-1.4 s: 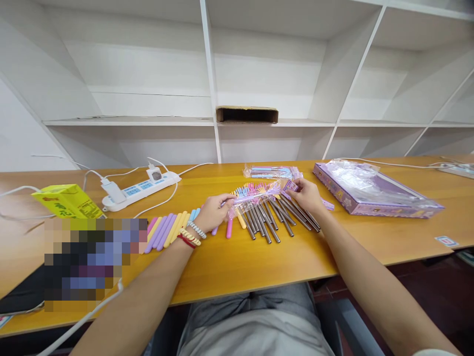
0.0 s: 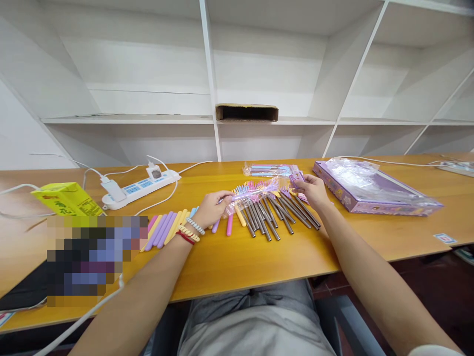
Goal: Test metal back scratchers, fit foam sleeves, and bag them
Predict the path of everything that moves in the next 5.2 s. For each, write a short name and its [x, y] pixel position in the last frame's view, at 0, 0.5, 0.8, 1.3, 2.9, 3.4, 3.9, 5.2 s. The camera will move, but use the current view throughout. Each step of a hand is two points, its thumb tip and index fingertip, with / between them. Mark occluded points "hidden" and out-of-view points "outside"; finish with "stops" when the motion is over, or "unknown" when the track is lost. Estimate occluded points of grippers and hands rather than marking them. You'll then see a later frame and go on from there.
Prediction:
right hand: [293, 182]/[296, 182] [294, 182]/[302, 186] [297, 182]/[306, 185] [296, 181]/[307, 183] [292, 182]/[300, 190] [294, 185]/[290, 179] [292, 184]/[295, 179] [295, 179]/[297, 180]

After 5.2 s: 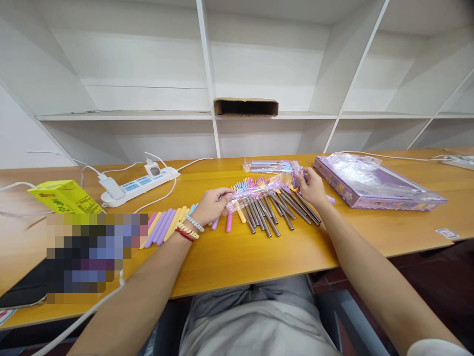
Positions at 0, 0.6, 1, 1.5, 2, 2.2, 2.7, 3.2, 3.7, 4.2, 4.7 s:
small purple label card: [298, 177] [299, 176] [297, 176] [295, 179] [292, 180] [289, 180] [287, 181] stops
right hand: [295, 175]/[298, 176] [297, 173]/[299, 175] [294, 174]/[300, 176] [298, 178]/[296, 179] [292, 180]/[297, 180] [292, 180]/[298, 181] [295, 184]/[294, 181] [295, 185]/[295, 182] [294, 179]/[292, 180] [290, 183]/[293, 185] [288, 184]/[290, 185]

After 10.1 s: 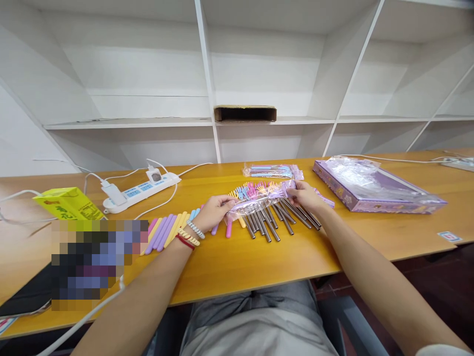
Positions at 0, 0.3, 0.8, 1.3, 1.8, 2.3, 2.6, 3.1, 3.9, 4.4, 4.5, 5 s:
clear plastic bag with back scratcher: [261, 200] [261, 195] [268, 177] [273, 168] [272, 170] stops
small purple label card: [287, 187] [289, 185] [295, 173] hidden hidden hidden hidden hidden hidden hidden hidden hidden
left hand: [236, 203]/[239, 202] [235, 201]/[236, 202] [242, 175]/[239, 174] [255, 162]/[246, 163] [255, 168]/[248, 165] [258, 168]/[255, 170] [254, 172]/[253, 169] [232, 188]/[231, 188] [231, 205]/[230, 205] stops
right hand: [286, 191]/[291, 190] [285, 191]/[290, 191] [292, 179]/[298, 179] [293, 170]/[296, 168] [291, 170]/[293, 168] [296, 166]/[303, 165] [305, 170]/[305, 171] [310, 184]/[311, 182] [300, 193]/[304, 190] [300, 195]/[308, 193] stops

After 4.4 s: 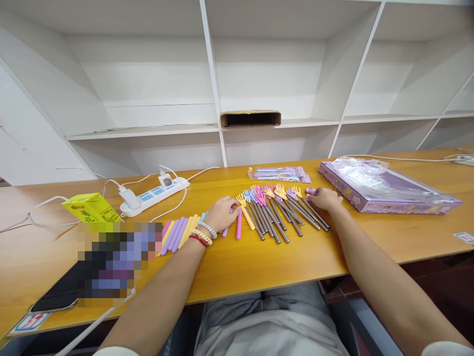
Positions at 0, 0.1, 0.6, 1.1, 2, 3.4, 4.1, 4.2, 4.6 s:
metal back scratcher with purple claw: [308, 210] [308, 210] [308, 210] [308, 210] [308, 210] [307, 210] [307, 202] [307, 200] [312, 200]
left hand: [239, 208]/[239, 208] [239, 208]/[238, 208] [239, 208]/[239, 208] [240, 209]/[239, 209] [241, 210]/[240, 211] [241, 211]/[240, 213] [234, 204]/[235, 204] [226, 199]/[227, 199] [209, 204]/[206, 207]
right hand: [307, 196]/[315, 195] [308, 196]/[316, 195] [308, 197]/[316, 196] [309, 195]/[317, 193] [310, 193]/[321, 194] [297, 201]/[304, 206] [301, 190]/[302, 197] [303, 186]/[303, 192] [301, 187]/[302, 192]

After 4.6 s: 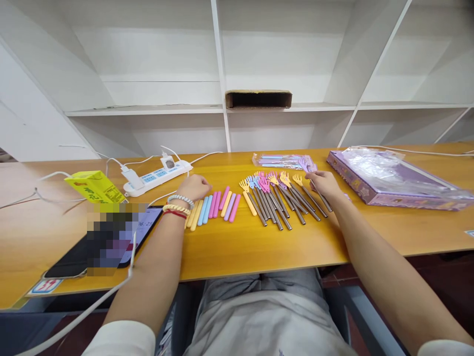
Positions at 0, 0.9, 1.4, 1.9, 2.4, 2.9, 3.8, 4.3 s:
metal back scratcher with purple claw: [318, 189] [315, 191] [314, 191] [309, 187] [295, 171] [283, 177] [276, 177] [273, 178]
purple foam sleeve: [230, 207] [230, 207] [230, 208] [230, 207] [231, 204] [234, 186] [240, 190] [239, 191]
left hand: [211, 188]/[208, 191] [234, 198]/[233, 199] [234, 198]/[230, 200] [237, 198]/[229, 208] [237, 197]/[228, 206] [237, 187]/[233, 189] [243, 192]/[246, 188] [244, 192]/[246, 188]
right hand: [307, 176]/[307, 181] [303, 177]/[307, 182] [304, 176]/[308, 182] [305, 172]/[308, 179] [298, 161]/[301, 163] [295, 168]/[290, 172] [310, 157]/[292, 171] [297, 161]/[288, 172]

